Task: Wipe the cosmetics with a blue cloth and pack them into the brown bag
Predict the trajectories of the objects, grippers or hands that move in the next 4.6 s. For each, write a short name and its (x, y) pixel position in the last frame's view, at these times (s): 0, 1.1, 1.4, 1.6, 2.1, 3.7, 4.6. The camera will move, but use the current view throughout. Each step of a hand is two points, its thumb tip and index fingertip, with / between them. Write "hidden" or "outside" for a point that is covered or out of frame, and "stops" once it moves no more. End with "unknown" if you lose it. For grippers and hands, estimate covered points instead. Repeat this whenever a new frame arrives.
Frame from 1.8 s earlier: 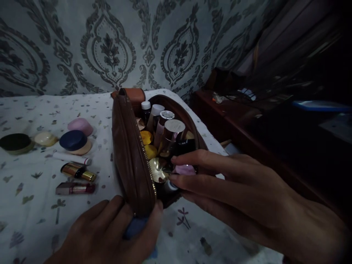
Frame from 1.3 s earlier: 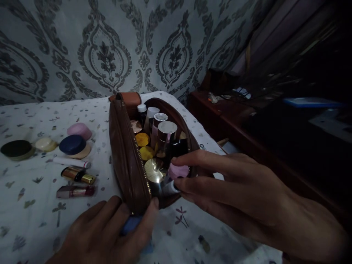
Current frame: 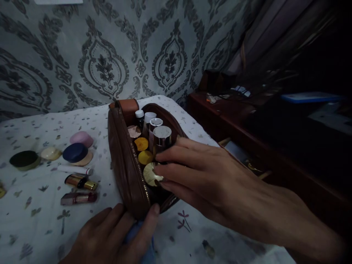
blue cloth: (139, 238) (138, 242) (141, 237) (138, 237) (138, 241) (135, 227) (137, 228)
white tube with black cap: hidden hidden hidden (147, 171) (198, 155) (143, 120) (142, 124)
left hand: (132, 237)/(157, 211) (133, 232)/(151, 205) (131, 226)/(151, 203) (127, 225)/(152, 203) (130, 229)/(152, 206) (133, 217)/(153, 203) (128, 217)/(154, 201)
right hand: (167, 177)/(159, 182) (145, 180)/(131, 193) unknown

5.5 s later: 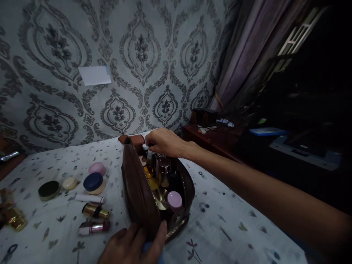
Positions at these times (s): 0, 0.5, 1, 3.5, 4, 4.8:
blue cloth: (149, 249) (151, 250) (152, 252) (78, 200) (73, 208) hidden
white tube with black cap: (150, 155) (152, 162) (155, 162) (155, 166) stops
pink lip gloss tube: (94, 228) (94, 228) (94, 228) (94, 228) (94, 228) (107, 224)
left hand: (142, 240)/(163, 223) (142, 242)/(163, 225) (143, 243)/(164, 226) (71, 207)/(81, 192) (73, 211)/(80, 202) (101, 219)/(99, 217)
right hand: (152, 146)/(149, 147) (152, 152)/(150, 150) (151, 158)/(152, 153) unknown

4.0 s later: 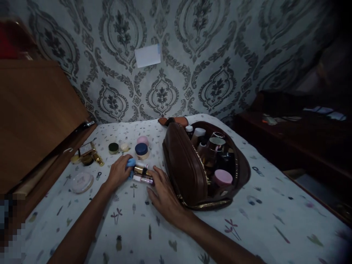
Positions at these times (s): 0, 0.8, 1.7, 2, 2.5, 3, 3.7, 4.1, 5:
blue cloth: (131, 164) hidden (130, 167) (146, 179) (141, 177) (140, 176) (139, 176) (138, 178) (139, 180)
pink lip gloss tube: (143, 179) (153, 181) (143, 181) (150, 185) (148, 184) (147, 182) (146, 182) (146, 184) (151, 182)
left hand: (131, 165)/(134, 161) (151, 176)/(148, 175) (134, 168)/(131, 165) (147, 182)/(148, 176) (142, 180)/(146, 169) unknown
right hand: (152, 189)/(147, 172) (154, 185)/(149, 178) (152, 189)/(146, 182) (151, 191)/(147, 184) (152, 191)/(148, 186) (151, 188)/(147, 187) (151, 188)/(146, 184) (150, 186)/(149, 187) (148, 188)/(148, 183)

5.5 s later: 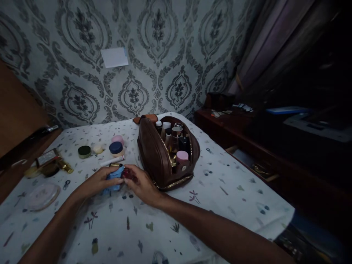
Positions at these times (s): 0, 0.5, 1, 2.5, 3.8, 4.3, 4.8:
blue cloth: (115, 176) (114, 175) (117, 176) (107, 187) hidden hidden (149, 177)
pink lip gloss tube: (127, 174) (122, 179) hidden (123, 168) hidden hidden (178, 153)
left hand: (123, 179)/(123, 179) (123, 172)/(123, 178) (123, 175)/(124, 171) (116, 159)/(116, 161) unknown
right hand: (125, 180)/(122, 167) (125, 182)/(123, 168) (121, 191)/(122, 176) (139, 172)/(134, 162) (174, 154)/(170, 162) (174, 162)/(180, 170) (185, 149)/(180, 155)

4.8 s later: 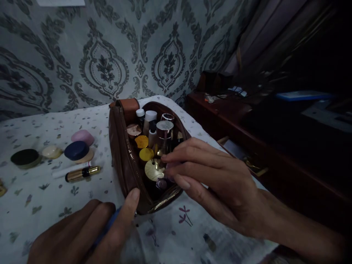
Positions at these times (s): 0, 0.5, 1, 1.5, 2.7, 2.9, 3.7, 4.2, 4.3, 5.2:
blue cloth: (109, 224) (82, 217) outside outside (58, 207) (48, 208) (53, 223) (42, 222) (44, 218) (35, 232)
round translucent pink compact: hidden hidden outside outside (37, 244) (38, 239) (61, 224) (32, 242) (32, 235) (38, 230)
left hand: (121, 241)/(134, 202) (82, 216)/(85, 187) outside outside (45, 198)/(63, 181) (38, 214)/(50, 192) (42, 225)/(68, 206) (41, 208)/(60, 197) (45, 206)/(61, 193) (33, 220)/(52, 197)
right hand: (176, 177)/(165, 185) (158, 208)/(140, 194) outside (51, 246)/(50, 230) (56, 244)/(65, 205) (55, 243)/(66, 200) (60, 235)/(67, 199) (50, 246)/(53, 204) (49, 239)/(63, 194) (62, 229)/(54, 200)

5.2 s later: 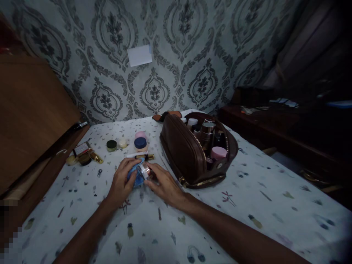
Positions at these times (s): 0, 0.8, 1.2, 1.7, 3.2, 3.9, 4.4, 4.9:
left hand: (136, 169)/(142, 161) (137, 168)/(142, 160) (139, 170)/(143, 160) (140, 171)/(142, 159) (142, 175)/(143, 172) (142, 174)/(142, 164) (142, 175)/(143, 168) (142, 174)/(143, 168)
right hand: (145, 182)/(142, 164) (150, 177)/(144, 165) (149, 178)/(146, 165) (148, 172)/(147, 166) (147, 174)/(146, 167) (147, 175)/(146, 167) (146, 176)/(147, 171) (147, 175)/(145, 168)

